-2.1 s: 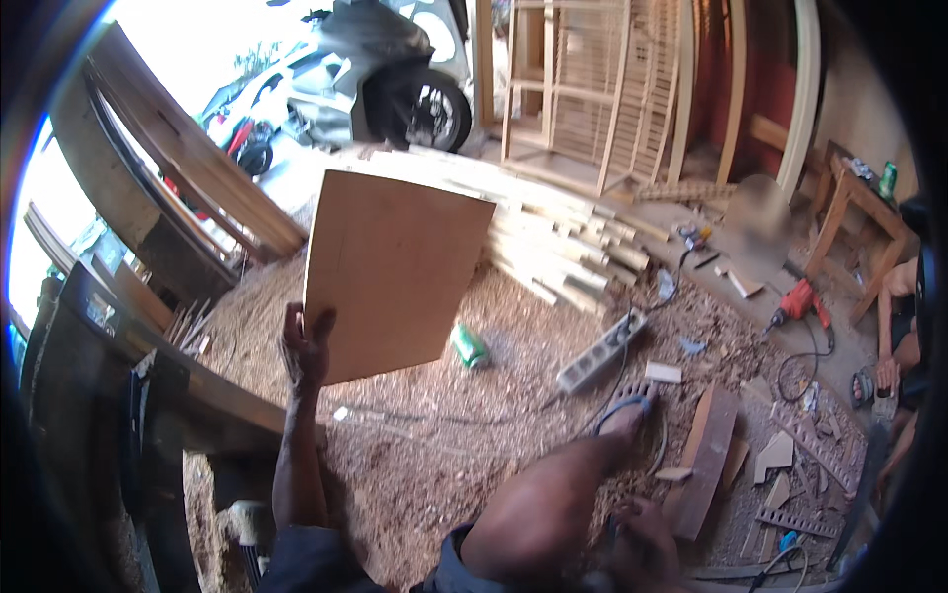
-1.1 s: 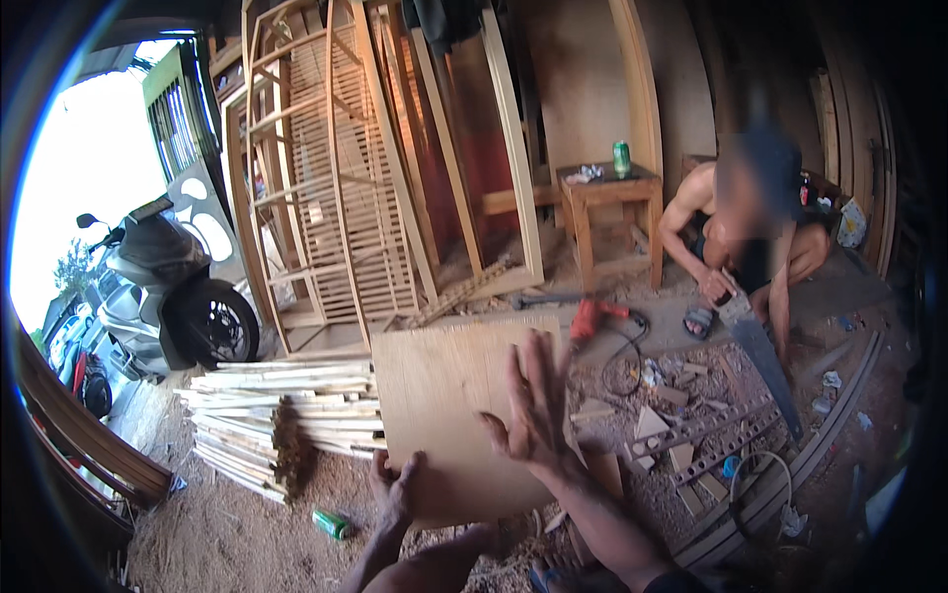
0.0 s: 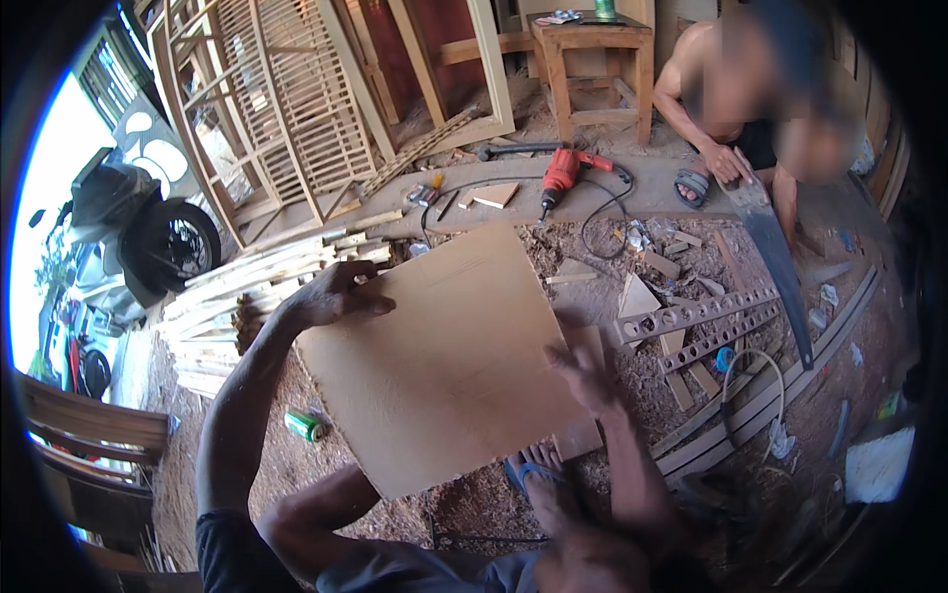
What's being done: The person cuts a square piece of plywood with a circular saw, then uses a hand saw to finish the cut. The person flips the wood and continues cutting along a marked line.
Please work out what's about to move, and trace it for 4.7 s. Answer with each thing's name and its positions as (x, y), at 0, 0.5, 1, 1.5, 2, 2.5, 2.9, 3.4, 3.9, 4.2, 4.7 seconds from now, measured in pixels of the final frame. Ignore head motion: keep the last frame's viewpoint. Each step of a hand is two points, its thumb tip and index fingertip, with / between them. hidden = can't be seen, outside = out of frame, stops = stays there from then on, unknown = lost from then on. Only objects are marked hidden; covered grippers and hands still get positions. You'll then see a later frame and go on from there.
square plywood board: (437, 359) (484, 330) (486, 340) (480, 356) (476, 336) (480, 267) (606, 291) (620, 305) (582, 292) (557, 324) (590, 321)
left hand: (389, 306)/(378, 286) (379, 375)/(364, 366) (375, 382)/(370, 372) (388, 405)/(385, 398) (416, 398)/(445, 385) (406, 301)/(394, 283) (534, 321)/(526, 296) (561, 325)/(556, 307) (526, 283)/(525, 286) (498, 305)/(503, 317) (540, 351)/(534, 362)
right hand: (544, 350)/(538, 341) (571, 376)/(563, 373) (567, 382)/(559, 379) (543, 385)/(551, 383) (533, 385)/(541, 382) (626, 313)/(672, 264) (729, 265)/(715, 254) (727, 289)/(705, 274) (668, 248)/(658, 264) (624, 304)/(633, 308) (652, 313)/(656, 326)

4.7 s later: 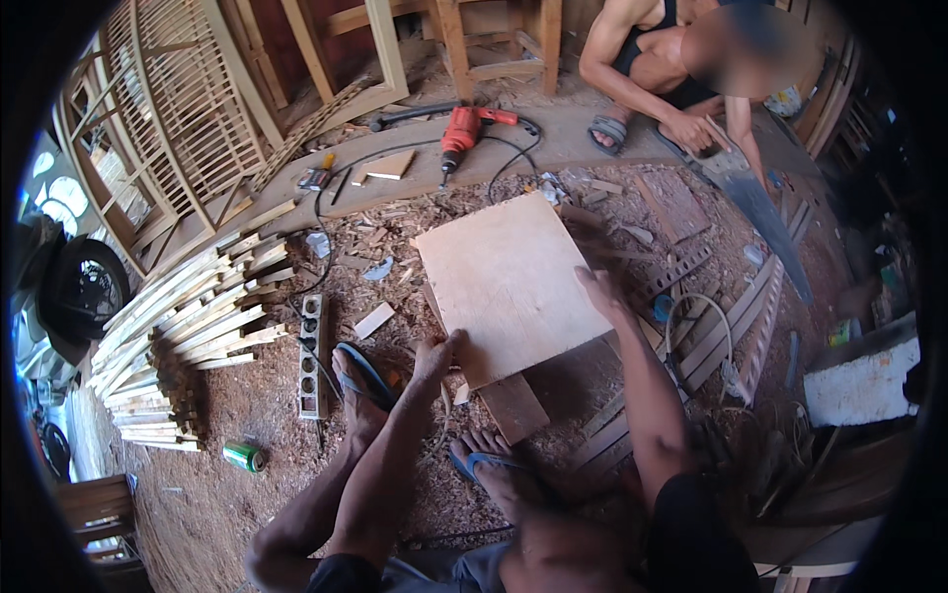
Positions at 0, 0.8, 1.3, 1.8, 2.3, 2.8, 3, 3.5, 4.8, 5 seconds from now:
red circular saw: hidden hidden hidden hidden hidden hidden hidden (679, 465) (724, 481) (667, 442)
left hand: (461, 330)/(457, 342) (476, 367)/(456, 368) (489, 397)/(475, 387) (465, 365)/(460, 362) (464, 360)/(451, 365) (458, 356)/(448, 359) (450, 339)/(440, 357) (459, 337)/(443, 350) (472, 332)/(468, 343) (470, 334)/(463, 343)
right hand: (577, 270)/(584, 282) (565, 282)/(575, 293) (573, 276)/(580, 285) (571, 276)/(581, 281) (562, 274)/(567, 279) (560, 275)/(566, 280) (562, 276)/(569, 281) (601, 318)/(621, 307) (734, 506)/(738, 499) (696, 478)/(703, 458)

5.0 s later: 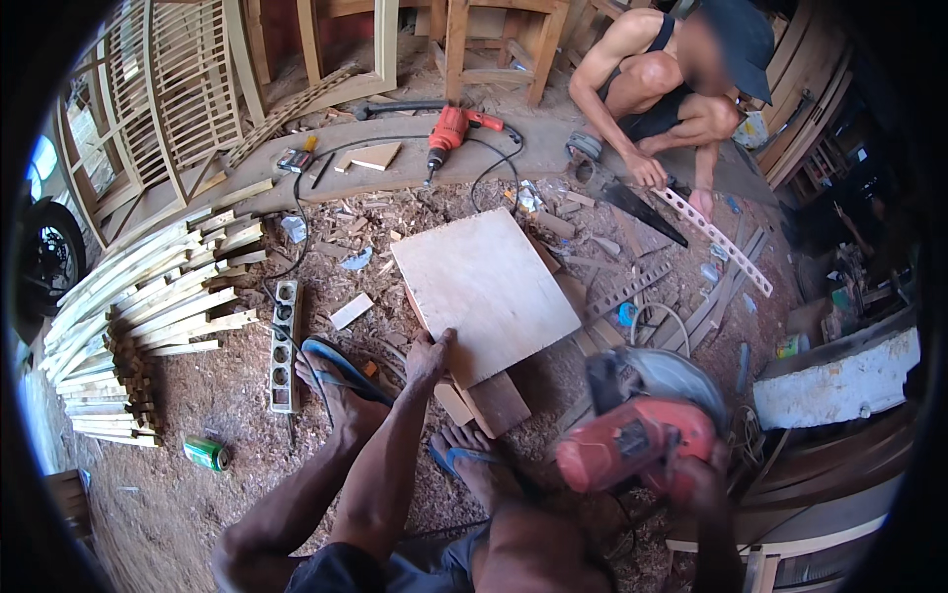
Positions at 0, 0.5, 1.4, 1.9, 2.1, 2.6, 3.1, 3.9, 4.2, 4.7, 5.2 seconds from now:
red circular saw: (646, 430) (541, 409) (526, 408) (523, 399) (520, 399) (511, 389) (507, 382) (496, 369) (492, 362) (493, 356) (491, 352)
left hand: (449, 329)/(438, 339) (451, 331)/(439, 344) (456, 335)/(452, 347) (457, 335)/(451, 352) (457, 333)/(450, 349) (459, 335)/(451, 347) (455, 344)/(448, 352) (452, 344)/(450, 352) (452, 345)/(450, 352) (465, 387)/(449, 367) (484, 401)/(452, 370)
right hand: (675, 460)/(679, 443) (561, 439)/(562, 425) (555, 411)/(548, 415) (551, 410)/(548, 420) (550, 407)/(546, 416) (540, 395)/(534, 400) (535, 391)/(531, 394) (523, 374)/(521, 382) (519, 369)/(517, 377) (521, 365)/(516, 368) (518, 362)/(513, 363)

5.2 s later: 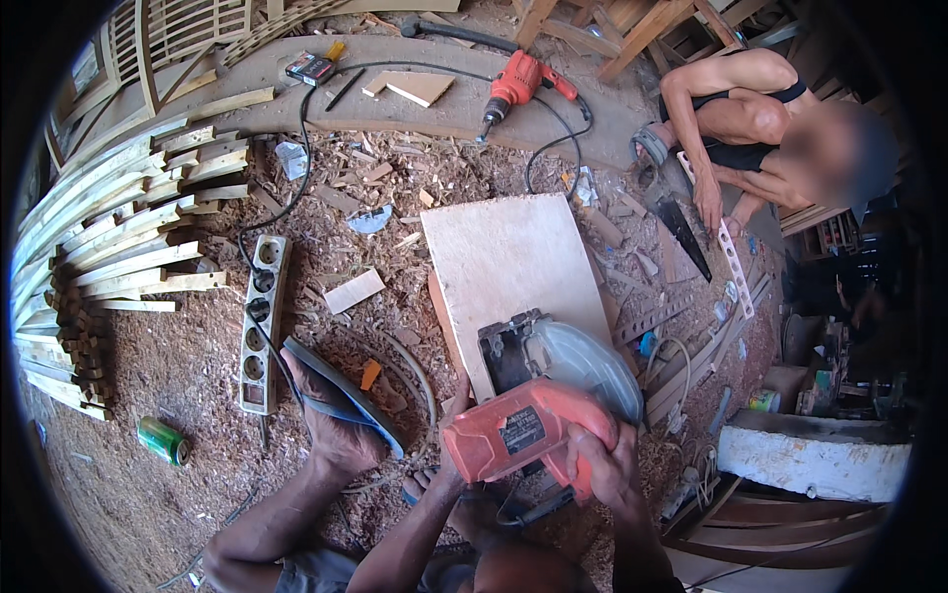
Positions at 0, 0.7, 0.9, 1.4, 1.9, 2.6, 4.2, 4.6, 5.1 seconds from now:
square plywood board: (512, 288) (515, 287) (515, 286) (511, 282) (509, 277) (513, 270) (455, 263) (468, 268) (473, 269)
red circular saw: (545, 408) (540, 401) (538, 397) (535, 384) (531, 368) (524, 349) (557, 366) (543, 362) (544, 359)
left hand: (496, 423)/(463, 378) (489, 412)/(465, 375) (490, 417)/(491, 401) (483, 436)/(477, 421) (472, 429)/(475, 421) (479, 424)/(479, 409) (372, 375)/(363, 361) (381, 379)/(374, 370) (388, 380)/(383, 371)
right hand: (576, 429)/(565, 422) (569, 418)/(560, 414) (568, 413)/(560, 412) (560, 403)/(556, 397) (552, 386)/(549, 375) (546, 366)/(548, 356) (519, 338)/(541, 353) (514, 340)/(516, 343) (511, 339)/(519, 340)

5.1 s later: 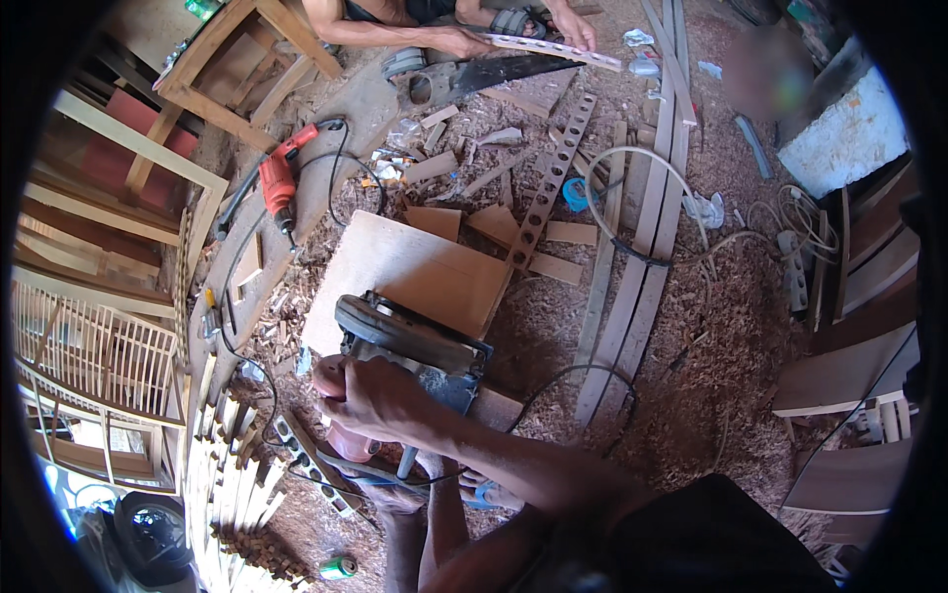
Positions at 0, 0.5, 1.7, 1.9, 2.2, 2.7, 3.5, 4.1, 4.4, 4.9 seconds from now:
square plywood board: (407, 298) (410, 296) (413, 293) (413, 292) (425, 291) (424, 299) (424, 317) (436, 330) stops
red circular saw: (388, 372) (381, 375) (357, 392) (351, 414) (350, 446) (347, 480) (677, 329) (700, 324) (610, 388) (610, 388)
left hand: (424, 425)/(425, 419) (428, 421)/(430, 416) (435, 414)/(439, 408) (439, 410)/(444, 404) (434, 406)/(443, 395) (437, 407)/(423, 393) (447, 402)/(423, 391) (435, 428)/(414, 412) (433, 430)/(411, 417) (431, 434)/(411, 422)
right hand: (326, 398)/(344, 387) (332, 399)/(350, 385) (365, 413)/(376, 374) (389, 429)/(397, 390) (437, 428)/(448, 389) (445, 450)/(453, 415) (723, 290)/(724, 261) (675, 343)/(674, 337) (544, 302)/(551, 294) (482, 274)/(484, 243)

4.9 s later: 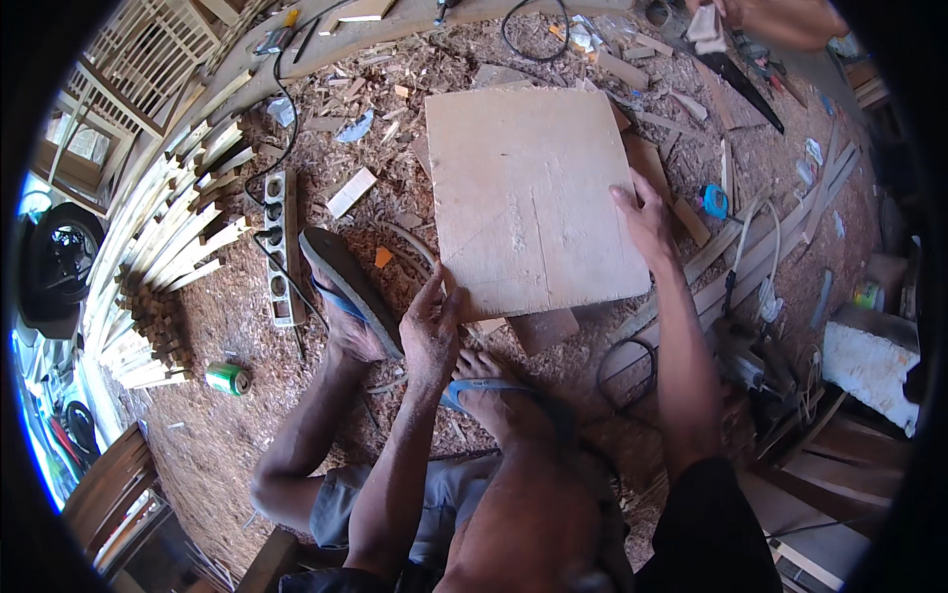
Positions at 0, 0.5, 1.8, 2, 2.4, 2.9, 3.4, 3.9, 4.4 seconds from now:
square plywood board: (536, 203) (535, 205) (535, 204) (535, 205) (535, 204) (511, 193) (516, 172) (518, 182) (519, 179)
left hand: (457, 293)/(438, 267) (449, 293)/(432, 272) (445, 292)/(432, 271) (443, 291)/(431, 270) (448, 288)/(444, 275) (454, 306)/(454, 291) (400, 208)/(405, 217) (418, 215)/(413, 213) (417, 213)/(416, 211)
right hand: (612, 187)/(626, 165) (616, 197)/(633, 179) (616, 203)/(630, 181) (617, 202)/(627, 181) (622, 187)/(619, 196) (545, 114)/(577, 124) (527, 91)/(552, 85) (524, 110)/(541, 96) (639, 199)/(654, 192)

